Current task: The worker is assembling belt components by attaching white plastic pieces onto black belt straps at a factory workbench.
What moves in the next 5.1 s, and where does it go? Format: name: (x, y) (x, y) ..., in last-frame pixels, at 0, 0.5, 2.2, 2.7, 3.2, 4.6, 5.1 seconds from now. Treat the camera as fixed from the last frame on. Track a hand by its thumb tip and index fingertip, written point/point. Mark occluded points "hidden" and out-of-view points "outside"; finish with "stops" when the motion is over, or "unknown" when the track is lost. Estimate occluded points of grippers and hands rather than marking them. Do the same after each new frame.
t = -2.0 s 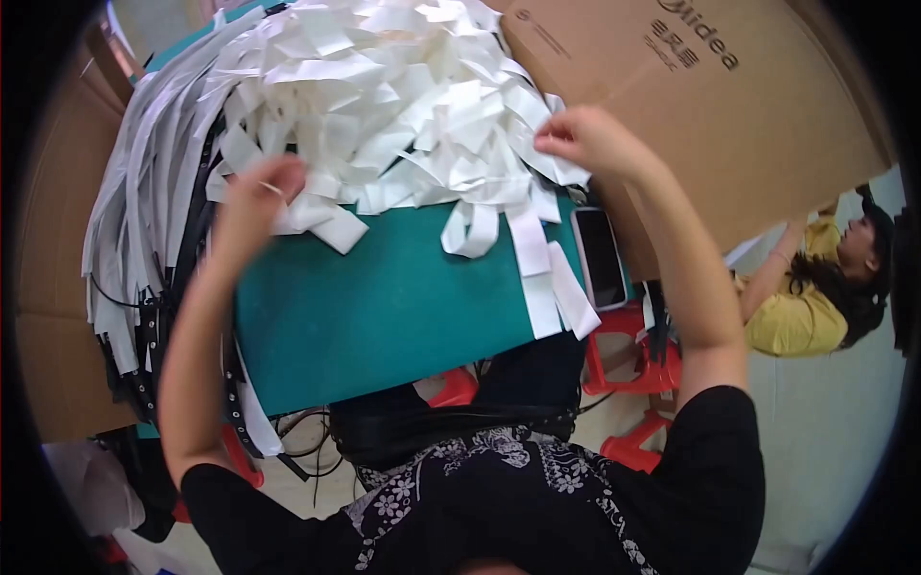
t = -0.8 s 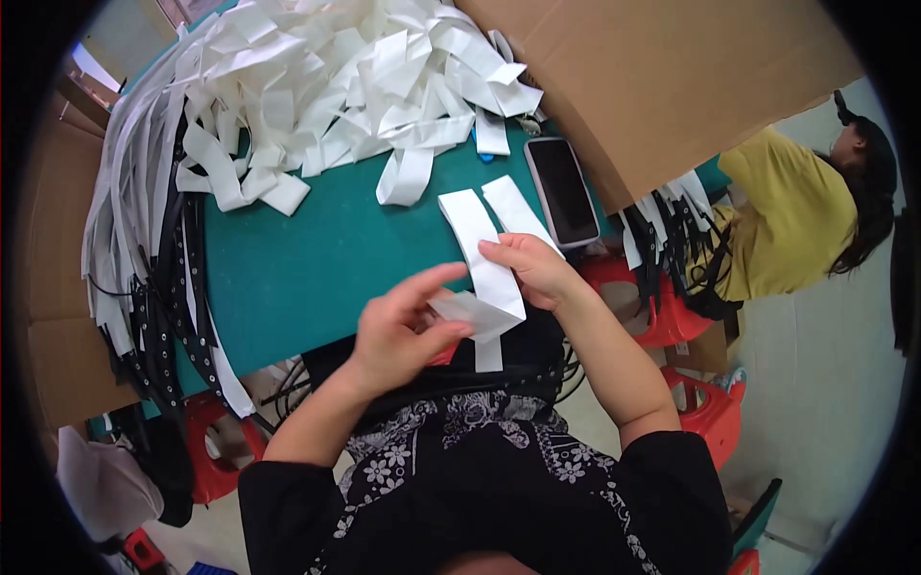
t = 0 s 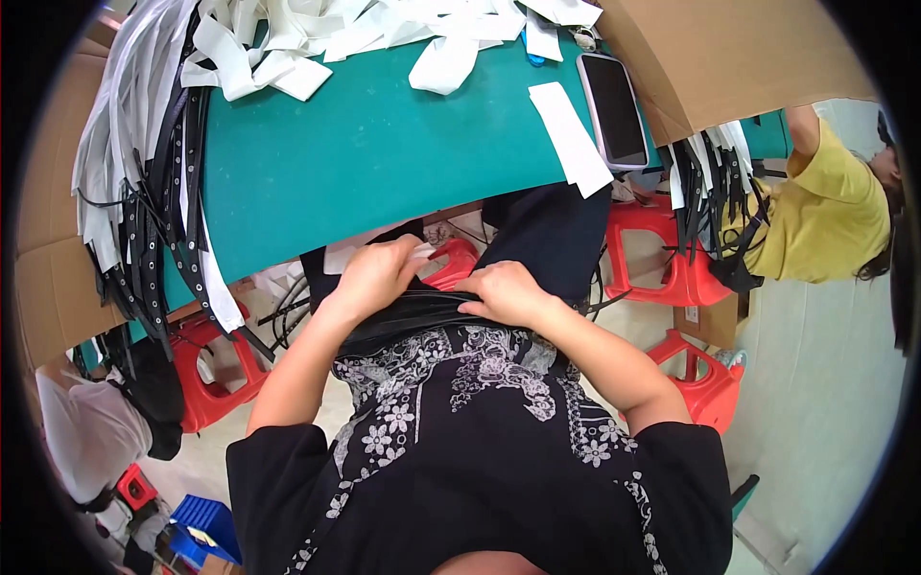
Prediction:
white sleeve: (417, 253) (432, 257) (463, 274) (464, 253) (479, 264) (480, 266) (495, 249)
black belt with eyelets: (458, 295) (528, 263) (513, 257) (509, 246) (516, 251) (530, 256) (544, 245)
left hand: (421, 262)/(414, 254) (432, 271)/(433, 255) (473, 271)/(474, 256) (485, 283)/(472, 256) (468, 269)/(478, 258) (489, 249)/(493, 253) (508, 226)/(507, 235)
right hand: (462, 309)/(465, 292) (620, 279)/(617, 268) (500, 271)/(502, 247) (482, 261)/(492, 263) (533, 257)/(533, 236) (561, 250)/(569, 245) (569, 244)/(573, 228)

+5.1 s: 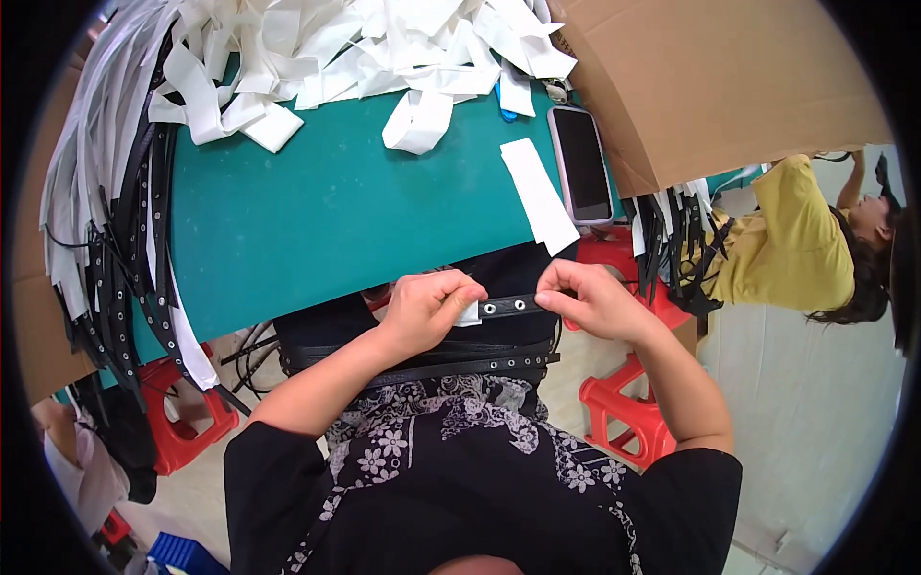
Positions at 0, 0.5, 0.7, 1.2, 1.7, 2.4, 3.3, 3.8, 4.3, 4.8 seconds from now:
white sleeve: (466, 312) (470, 306) (499, 308) (462, 313) (460, 304) (476, 308) (501, 266) (519, 279) (574, 274) (558, 269)
black belt with eyelets: (512, 305) (535, 297) (538, 295) (554, 308) (516, 296) (554, 313) (534, 246) (601, 236) (588, 226) (562, 223)
left hand: (478, 288)/(476, 296) (477, 278)/(478, 287) (503, 281)/(506, 286) (469, 282)/(475, 289) (467, 265)/(474, 275) (465, 266)/(481, 271) (498, 212)/(500, 233) (523, 197)/(535, 217) (558, 205)/(566, 225) (547, 218)/(550, 209)
right hand: (536, 303)/(540, 287) (580, 301)/(584, 299) (550, 312)/(566, 293) (631, 311)/(640, 318) (564, 313)/(571, 313) (622, 322)/(637, 309) (570, 254)/(590, 247) (701, 194)/(718, 180) (609, 248)/(624, 225) (563, 253)/(584, 221)

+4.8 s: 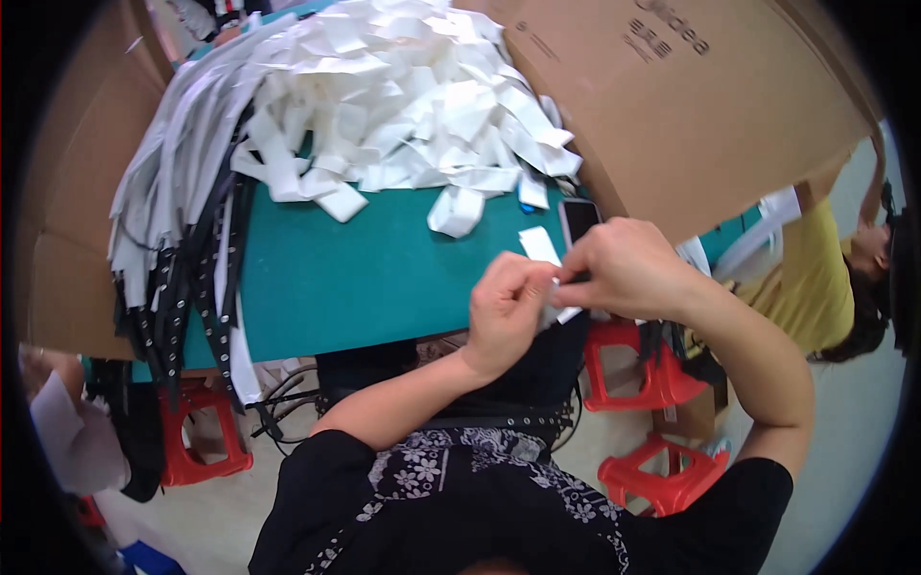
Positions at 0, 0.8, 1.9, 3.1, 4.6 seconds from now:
white sleeve: (550, 305) (136, 106) (216, 60) hidden hidden
black belt with eyelets: (561, 285) (139, 105) hidden hidden hidden
white sleeve: hidden hidden hidden (562, 302) (557, 357)
left hand: (551, 282)/(554, 277) (124, 127)/(126, 151) (517, 264)/(520, 237) (555, 313)/(563, 268) (495, 338)/(494, 272)

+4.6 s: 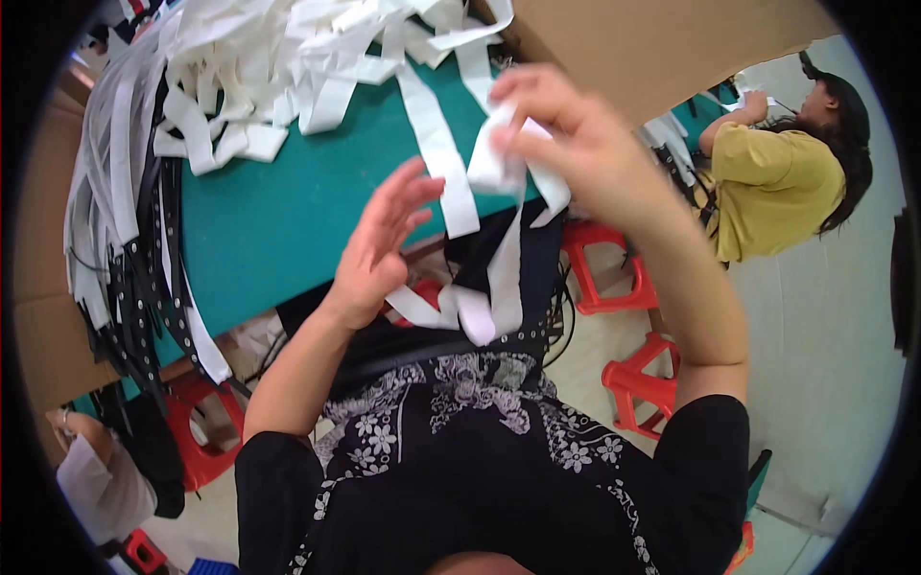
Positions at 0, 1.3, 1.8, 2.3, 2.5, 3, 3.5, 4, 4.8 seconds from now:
white sleeve: (504, 259) (402, 348) (410, 309) (418, 291) (434, 286) (410, 283) (419, 286) stops
black belt with eyelets: hidden (568, 340) (460, 298) (494, 255) (484, 251) (438, 256) (435, 246) (437, 277) (437, 267)
left hand: (432, 247)/(426, 172) (401, 360)/(406, 354) (415, 318)/(417, 309) (417, 301)/(422, 297) (427, 293)/(433, 291) (428, 298)/(426, 283) (416, 296)/(418, 284) (407, 299)/(416, 286) (411, 303)/(407, 296)
right hand: (496, 129)/(490, 125) (678, 325)/(683, 328) (468, 319)/(461, 298) (509, 270)/(508, 274) (481, 271)/(476, 255) (415, 284)/(420, 284) (435, 276)/(437, 249) (458, 274)/(458, 265) (466, 269)/(460, 256)

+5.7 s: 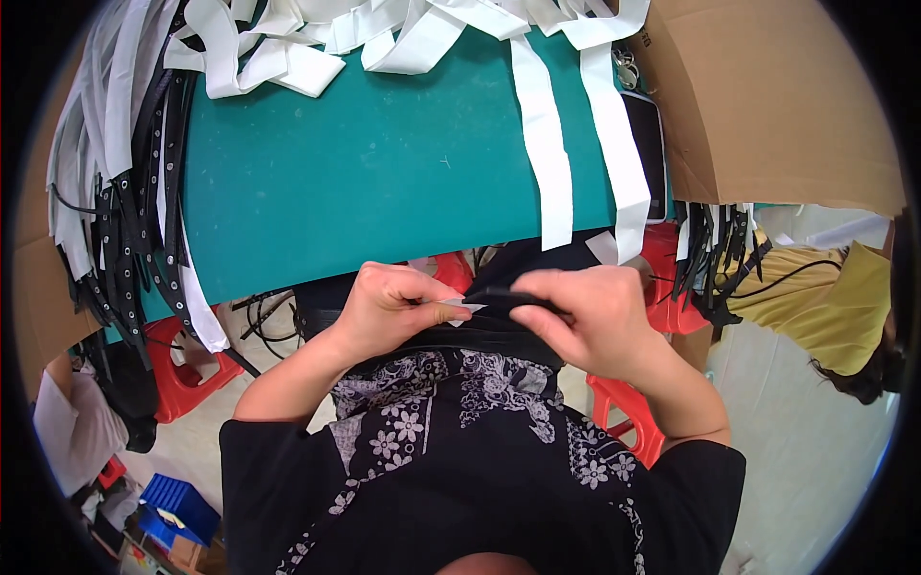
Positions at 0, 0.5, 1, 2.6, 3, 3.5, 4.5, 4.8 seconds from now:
white sleeve: (460, 309) (470, 298) (479, 304) (477, 314) (502, 311) (490, 302) (538, 299) (502, 289)
black belt with eyelets: (501, 298) (507, 272) (533, 276) (524, 299) (529, 296) (574, 307) (556, 272) (613, 292)
left hand: (463, 312)/(461, 305) (494, 319)/(476, 297) (482, 306)/(475, 302) (497, 300)/(491, 301) (509, 284)/(503, 297) (504, 277)/(505, 285) (542, 264)/(540, 281) (501, 256)/(506, 276)
right hand: (520, 312)/(519, 284) (485, 296)/(504, 300) (542, 296)/(550, 285) (537, 301)/(545, 275) (535, 292)/(535, 273) (629, 314)/(640, 318) (564, 301)/(584, 297) (701, 309)/(709, 314)

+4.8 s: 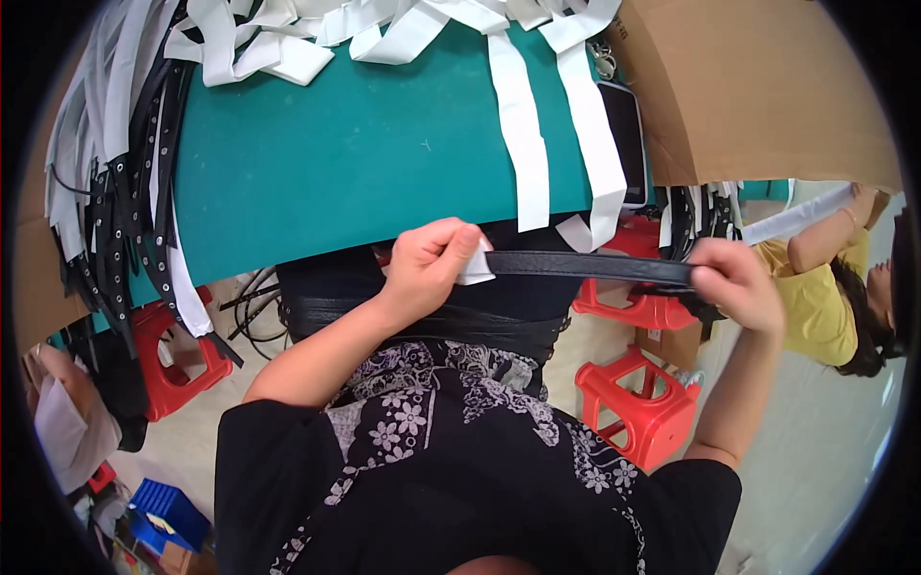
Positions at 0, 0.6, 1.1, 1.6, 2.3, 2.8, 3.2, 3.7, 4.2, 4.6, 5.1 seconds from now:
white sleeve: (475, 264) (488, 244) (489, 244) (501, 240) (538, 225) (521, 180) (539, 180) (517, 190) (494, 152) outside hidden
black belt with eyelets: (590, 266) (539, 229) (530, 237) (621, 244) (631, 211) (654, 111) (714, 95) (624, 113) (536, 46) outside hidden
left hand: (472, 230)/(480, 253) (486, 205)/(495, 234) (481, 200)/(476, 238) (498, 202)/(517, 227) (524, 177)/(538, 199) (531, 98)/(553, 128) (543, 90)/(553, 108) (517, 159)/(526, 146) (493, 118)/(508, 109) (384, 335)/(417, 281) (49, 218)/(69, 215)
right hand: (682, 277)/(692, 285) (587, 237)/(607, 231) (560, 250)/(575, 241) (723, 215)/(754, 214) (673, 220)/(683, 195) (725, 121)/(736, 116) (775, 89)/(782, 76) (694, 87)/(703, 79) (635, 82)/outside unknown

